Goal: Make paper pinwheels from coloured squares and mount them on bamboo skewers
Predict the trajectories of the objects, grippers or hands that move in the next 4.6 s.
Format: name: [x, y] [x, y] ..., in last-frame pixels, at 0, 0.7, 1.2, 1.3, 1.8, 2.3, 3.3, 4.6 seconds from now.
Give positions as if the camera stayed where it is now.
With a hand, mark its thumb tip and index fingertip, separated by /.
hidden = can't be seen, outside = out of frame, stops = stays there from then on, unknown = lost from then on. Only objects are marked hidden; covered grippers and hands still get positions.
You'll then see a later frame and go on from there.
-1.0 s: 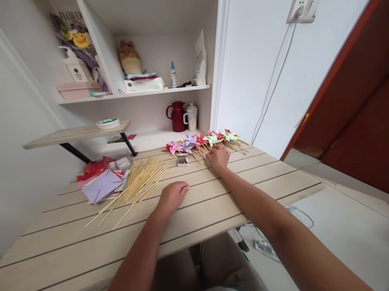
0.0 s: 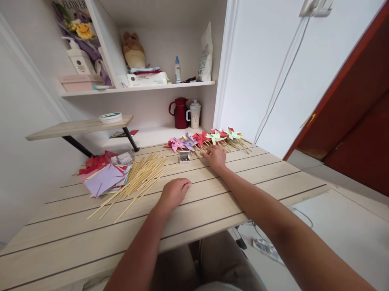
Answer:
lilac paper pinwheel on a bamboo skewer: [190, 140] [193, 130] [224, 130] [222, 133] stops
left hand: [189, 184]/[192, 187] [189, 184]/[192, 187] [188, 184]/[192, 186] [188, 184]/[192, 186] [187, 183]/[191, 186] [188, 183]/[191, 186] [181, 175]/[185, 174] [109, 180]/[112, 182]
right hand: [202, 153]/[206, 157] [209, 147]/[213, 151] [238, 145]/[241, 149] [240, 145]/[242, 149] [244, 144]/[248, 145] [240, 151]/[238, 149] [188, 172]/[183, 171] [186, 178]/[179, 180]

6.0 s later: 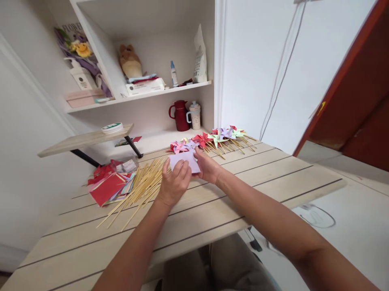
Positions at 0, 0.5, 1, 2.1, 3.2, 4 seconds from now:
lilac paper square with diagonal cuts: [184, 162] [189, 161] [184, 173] [179, 173] [173, 171] [177, 173]
left hand: [187, 174]/[194, 172] [162, 167]/[156, 158] [177, 171]/[176, 168] [166, 167]/[173, 165] [176, 172]/[177, 172] [174, 171]/[178, 167]
right hand: [192, 149]/[185, 157] [191, 160]/[192, 153] [184, 169]/[184, 163] [188, 165]/[189, 151] [184, 176]/[179, 174] [185, 175]/[182, 173]

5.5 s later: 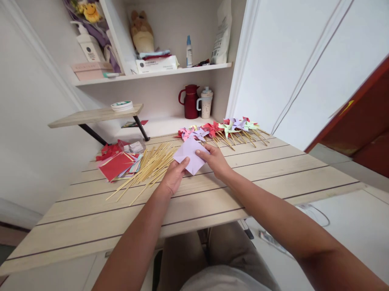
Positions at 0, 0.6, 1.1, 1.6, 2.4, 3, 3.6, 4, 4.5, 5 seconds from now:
lilac paper square with diagonal cuts: [191, 154] [179, 153] [180, 153] [182, 152] stops
left hand: [190, 158]/[191, 152] [177, 153]/[176, 150] [178, 153]/[178, 149] [177, 152]/[179, 148] [181, 152]/[187, 152] [185, 153]/[190, 155] [179, 151]/[186, 153] [184, 152]/[190, 156] [187, 154]/[192, 157] [194, 160]/[194, 160]
right hand: [195, 151]/[198, 154] [196, 155]/[195, 140] [189, 162]/[187, 158] [192, 160]/[187, 155] [192, 155]/[192, 158] [194, 154]/[195, 152] [194, 155]/[193, 157] [194, 156]/[195, 158] [194, 157]/[198, 160] [193, 157]/[197, 161]

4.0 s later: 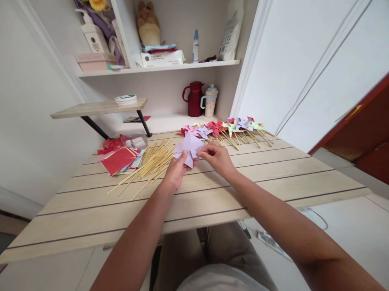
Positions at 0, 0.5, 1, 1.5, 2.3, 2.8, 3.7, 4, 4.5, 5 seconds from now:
lilac paper square with diagonal cuts: [189, 148] [188, 149] [188, 150] [191, 151] [196, 156] [201, 148] [193, 150] [186, 147] [188, 148] [189, 146]
left hand: [188, 149]/[193, 153] [191, 151]/[195, 155] [198, 157]/[197, 158] [196, 158]/[195, 160] [197, 160]/[197, 161] [194, 152]/[194, 149] [192, 153]/[189, 153] [182, 150]/[179, 151] [187, 152]/[185, 152] [190, 154]/[188, 153]
right hand: [198, 153]/[199, 155] [198, 154]/[201, 158] [196, 155]/[201, 159] [202, 148]/[204, 138] [196, 157]/[199, 158] [200, 149]/[201, 146] [199, 147]/[199, 147] [195, 158]/[195, 138] [192, 161]/[189, 159] [193, 155]/[196, 159]

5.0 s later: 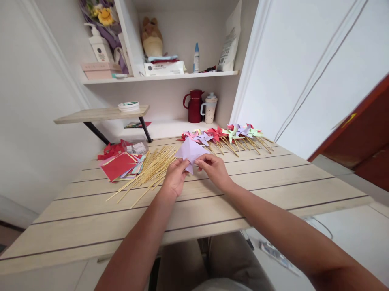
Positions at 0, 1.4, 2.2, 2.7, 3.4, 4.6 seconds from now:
lilac paper square with diagonal cuts: [191, 153] [191, 153] [198, 159] [202, 155] [197, 161] [186, 155]
left hand: [192, 160]/[189, 160] [190, 158]/[188, 160] [193, 163]/[195, 165] [194, 159]/[187, 150] [198, 162]/[195, 161] [182, 154]/[181, 153]
right hand: [194, 161]/[197, 165] [206, 151]/[206, 147] [197, 162]/[198, 150] [200, 158]/[200, 156] [198, 162]/[197, 161] [195, 167]/[188, 162]

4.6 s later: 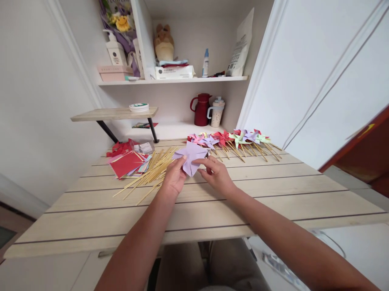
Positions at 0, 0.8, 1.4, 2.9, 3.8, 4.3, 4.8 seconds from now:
lilac paper square with diagonal cuts: [191, 157] [196, 157] [196, 158] [201, 164] [203, 160] [202, 162] [193, 160]
left hand: [188, 156]/[187, 155] [196, 158]/[193, 161] [199, 160]/[196, 161] [199, 163]/[199, 166] [204, 162]/[201, 158] [204, 162]/[201, 160] [192, 158]/[190, 158]
right hand: [200, 169]/[193, 164] [200, 163]/[202, 167] [202, 161]/[207, 168] [203, 164]/[204, 165] [203, 161]/[207, 163] [204, 161]/[209, 165] [207, 157]/[207, 146]

